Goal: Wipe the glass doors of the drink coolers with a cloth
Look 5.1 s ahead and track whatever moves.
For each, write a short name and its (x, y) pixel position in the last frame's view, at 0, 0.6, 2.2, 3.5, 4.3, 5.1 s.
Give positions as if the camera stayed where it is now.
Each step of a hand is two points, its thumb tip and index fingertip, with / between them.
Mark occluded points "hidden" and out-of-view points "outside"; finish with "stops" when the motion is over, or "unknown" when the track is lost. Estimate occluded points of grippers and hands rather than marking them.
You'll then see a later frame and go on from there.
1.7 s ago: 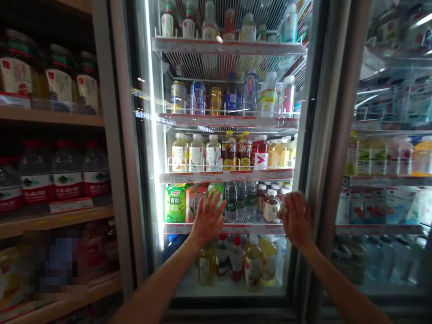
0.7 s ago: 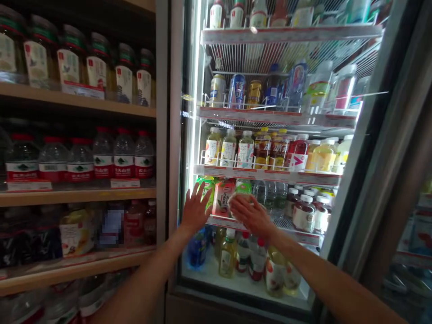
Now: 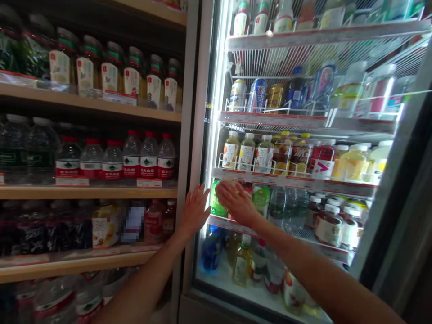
crumpled beige cloth: (227, 187) (245, 140) (361, 53) (338, 68) (318, 85) (309, 75)
left hand: (207, 205)/(209, 190) (215, 179)/(212, 161) (246, 96)/(234, 79) (243, 99)/(234, 81) (284, 100)/(285, 79) (296, 83)/(301, 67)
right hand: (226, 198)/(217, 188) (232, 166)/(225, 152) (347, 64)/(357, 38) (317, 82)/(323, 59) (311, 92)/(319, 69) (346, 97)/(352, 79)

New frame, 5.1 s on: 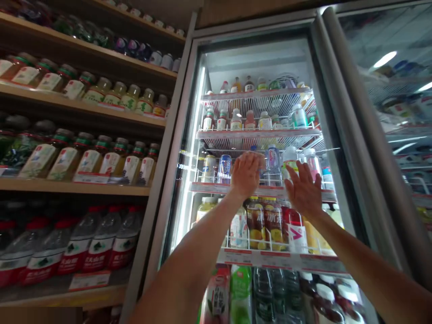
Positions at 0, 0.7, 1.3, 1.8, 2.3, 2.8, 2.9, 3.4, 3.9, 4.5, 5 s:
crumpled beige cloth: (255, 162) (257, 171) (259, 179) (245, 175) (217, 179) (190, 178) (240, 198) (246, 219) (195, 187) (249, 250) (244, 189)
right hand: (286, 179)/(286, 165) (285, 180)/(287, 165) (285, 181)/(287, 166) (286, 182)/(287, 166) (287, 182)/(288, 167) (286, 183)/(289, 168) (286, 184)/(289, 169) (290, 192)/(292, 175) (291, 192)/(298, 177) (288, 199)/(290, 181) (294, 206)/(291, 188)

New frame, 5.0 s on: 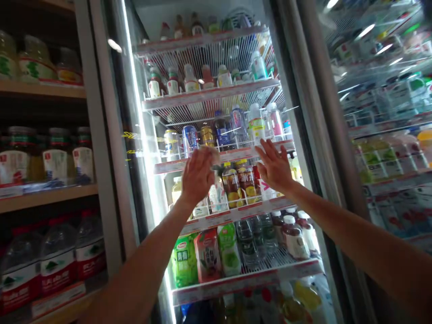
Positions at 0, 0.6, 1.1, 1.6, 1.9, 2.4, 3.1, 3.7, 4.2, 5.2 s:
crumpled beige cloth: (210, 157) (266, 135) (304, 221) (271, 217) (267, 258) (232, 230) (261, 231) (254, 236) (290, 235) (292, 226)
left hand: (213, 173)/(216, 157) (267, 152)/(271, 135) (292, 230)/(310, 220) (262, 231)/(276, 218) (254, 268)/(269, 256) (232, 245)/(226, 223) (214, 263)/(200, 241) (214, 264)/(201, 243) (222, 266)/(210, 244) (221, 279)/(212, 255)
right hand: (260, 162)/(256, 145) (306, 161)/(305, 142) (315, 174)/(315, 154) (288, 198)/(282, 180) (283, 222)/(273, 206) (234, 250)/(226, 230) (257, 241)/(256, 223) (257, 250)/(247, 235) (281, 250)/(277, 232) (278, 241)/(277, 222)

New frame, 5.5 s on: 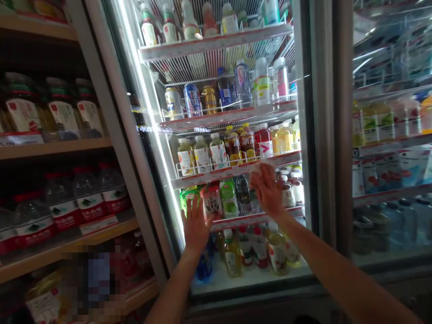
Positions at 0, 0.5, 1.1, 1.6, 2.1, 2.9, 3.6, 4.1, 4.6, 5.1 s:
crumpled beige cloth: (262, 176) (286, 152) (229, 160) (197, 180) (171, 174) (228, 189) (251, 216) (278, 198) (266, 212) (256, 208)
left hand: (211, 214)/(203, 198) (197, 207)/(185, 193) (201, 199)/(191, 185) (182, 206)/(173, 192) (160, 216)/(148, 202) (205, 215)/(199, 198) (230, 223)/(224, 204) (233, 224)/(227, 206) (232, 225)/(228, 206) (223, 226)/(217, 208)
right hand: (256, 186)/(250, 173) (273, 164)/(276, 148) (231, 174)/(221, 163) (200, 189)/(186, 184) (173, 193)/(161, 189) (229, 203)/(219, 194) (250, 225)/(240, 217) (274, 212)/(272, 198) (269, 223)/(261, 210) (258, 219)/(249, 208)

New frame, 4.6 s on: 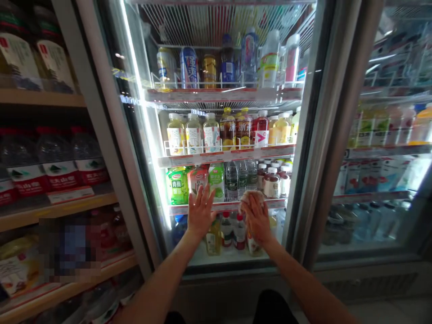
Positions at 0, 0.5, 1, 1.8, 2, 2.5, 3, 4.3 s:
crumpled beige cloth: (251, 201) (242, 196) (250, 176) (173, 179) (161, 205) (165, 155) (199, 164) (298, 137)
left hand: (216, 209)/(214, 191) (207, 209)/(203, 191) (192, 205)/(183, 187) (154, 211)/(143, 193) (144, 212)/(134, 194) (149, 196)/(137, 178) (177, 174)/(166, 154) (202, 154)/(194, 135)
right hand: (252, 211)/(247, 198) (243, 206)/(235, 194) (239, 191)/(237, 177) (175, 200)/(163, 192) (163, 214)/(147, 210) (168, 176)/(154, 166) (199, 175)/(189, 164) (283, 149)/(289, 131)

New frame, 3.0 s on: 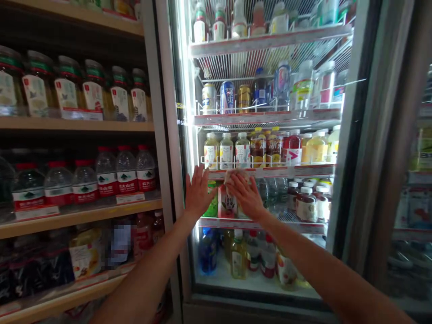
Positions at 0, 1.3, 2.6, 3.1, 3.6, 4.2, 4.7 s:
crumpled beige cloth: (235, 179) (342, 158) (283, 121) (214, 136) (202, 105) (315, 75) (288, 67)
left hand: (215, 187)/(208, 169) (239, 170)/(232, 153) (220, 149)/(213, 134) (196, 146)/(187, 132) (182, 128)/(173, 112) (209, 111)/(199, 98) (207, 110)/(199, 98)
right hand: (234, 190)/(226, 179) (323, 169)/(330, 151) (272, 137)/(268, 122) (218, 147)/(207, 139) (200, 124)/(191, 113) (298, 87)/(303, 69) (275, 83)/(275, 65)

